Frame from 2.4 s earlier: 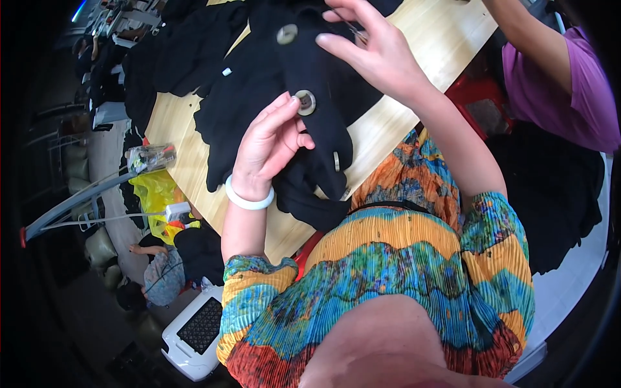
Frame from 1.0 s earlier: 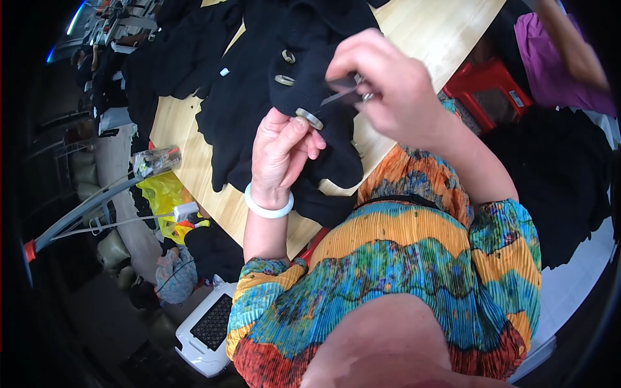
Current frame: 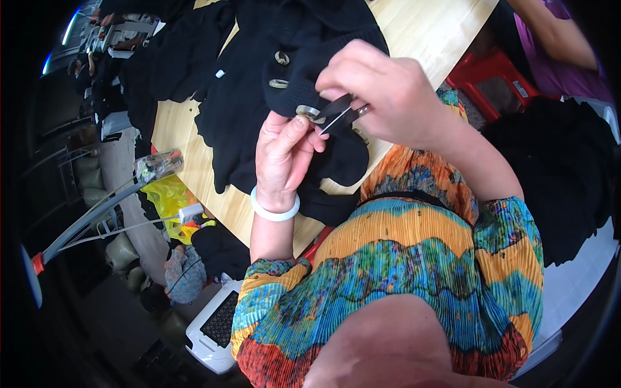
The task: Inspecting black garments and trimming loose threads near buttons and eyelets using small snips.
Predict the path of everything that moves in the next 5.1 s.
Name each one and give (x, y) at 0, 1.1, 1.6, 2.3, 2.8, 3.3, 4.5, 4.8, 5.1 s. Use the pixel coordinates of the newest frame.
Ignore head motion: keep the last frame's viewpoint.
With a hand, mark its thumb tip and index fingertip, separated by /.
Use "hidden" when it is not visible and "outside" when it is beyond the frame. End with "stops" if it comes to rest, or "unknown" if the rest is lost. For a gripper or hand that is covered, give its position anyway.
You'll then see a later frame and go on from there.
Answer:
small metal thread snips: (342, 110) (345, 121) (343, 121) (334, 91) (343, 106) (341, 123) (341, 123) (346, 110) (344, 91)
left hand: (294, 116)/(300, 93) (284, 128)/(291, 103) (292, 129)/(298, 103) (285, 107)/(291, 81) (261, 116)/(286, 88) (277, 127)/(287, 106) (283, 126)/(287, 108) (286, 123)/(294, 92) (286, 112)/(299, 80)
right hand: (346, 89)/(335, 84) (344, 134)/(348, 117) (338, 135)/(342, 117) (319, 105)/(318, 66) (332, 125)/(338, 89) (332, 141)/(339, 113) (334, 135)/(337, 114) (333, 116)/(342, 100) (327, 105)/(331, 61)

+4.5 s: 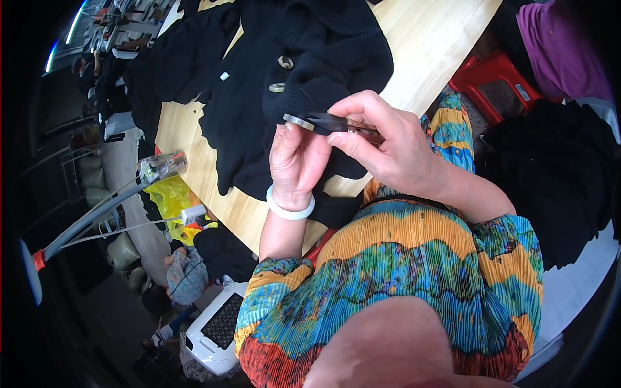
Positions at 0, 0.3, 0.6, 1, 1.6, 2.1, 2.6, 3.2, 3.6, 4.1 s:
small metal thread snips: (345, 126) (351, 113) (348, 94) (337, 92) (398, 69) (338, 50) (340, 24) (364, 89) (359, 102) (366, 94)
left hand: (288, 128)/(293, 110) (291, 125)/(300, 95) (291, 115)/(304, 83) (295, 111)/(309, 85) (254, 63)/(285, 48) (334, 134)/(305, 127) (322, 151)/(312, 91) (338, 119)/(326, 91) (323, 98)/(335, 100) (317, 124)/(324, 108)
right hand: (339, 138)/(342, 118) (338, 120)/(346, 104) (331, 108)/(336, 65) (329, 102)/(328, 71) (366, 76)/(363, 44) (309, 78)/(310, 40) (311, 51)/(306, 18) (341, 108)/(353, 73) (349, 109)/(348, 88) (358, 93)/(348, 78)

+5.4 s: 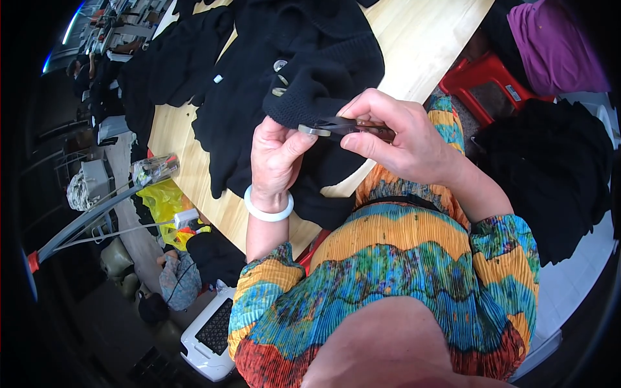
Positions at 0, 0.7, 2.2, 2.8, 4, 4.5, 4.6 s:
small metal thread snips: (355, 126) (356, 121) (368, 56) (363, 65) (359, 78) (354, 84) (357, 82)
black knit cardigan with large buttons: (287, 92) (288, 94) (276, 98) (284, 99) stops
left hand: (310, 139)/(305, 102) (302, 134)/(300, 97) (283, 103)/(291, 94) (283, 88)/(294, 87) (292, 103)/(301, 96) (307, 119)/(310, 115) (306, 119)/(311, 116)
right hand: (346, 141)/(353, 125) (346, 133)/(347, 117) (341, 72)/(337, 45) (342, 76)/(335, 57) (336, 99)/(332, 67) stops

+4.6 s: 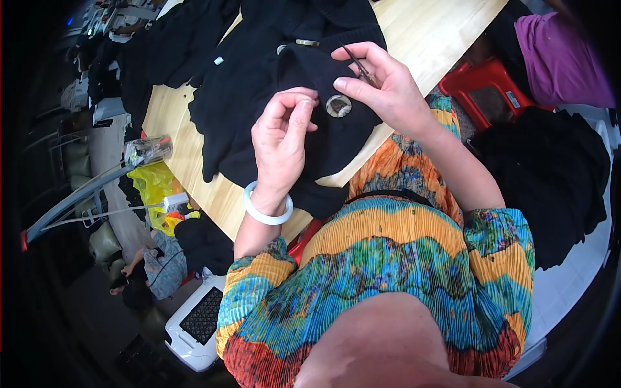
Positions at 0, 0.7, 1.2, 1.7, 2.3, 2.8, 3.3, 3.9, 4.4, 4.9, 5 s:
small metal thread snips: (362, 69) (367, 56) (367, 53) (364, 64) (375, 101) (364, 99) (394, 90) (366, 101) (372, 113) (429, 36) (425, 50)
black knit cardigan with large buttons: (284, 82) (290, 78) (290, 78) (297, 78) (299, 76) (302, 74) (301, 74) (299, 80) (285, 93) stops
left hand: (308, 101)/(313, 99) (271, 98)/(272, 96) (333, 116)/(317, 90) (329, 91)/(324, 89) (311, 82)/(316, 77) (316, 85)/(319, 81) (302, 85)/(313, 83) (322, 115)/(319, 107) (303, 134)/(307, 118) (300, 133)/(302, 111) (303, 128)/(305, 106)
right hand: (340, 85)/(337, 56) (345, 70)/(340, 51) (343, 69)/(339, 49) (341, 86)/(335, 53) (372, 114)/(377, 88) (367, 109)/(370, 89) (377, 103)/(385, 73) (358, 101)/(356, 91) (353, 117)/(349, 99) (399, 49)/(392, 41) (396, 66)/(391, 60)

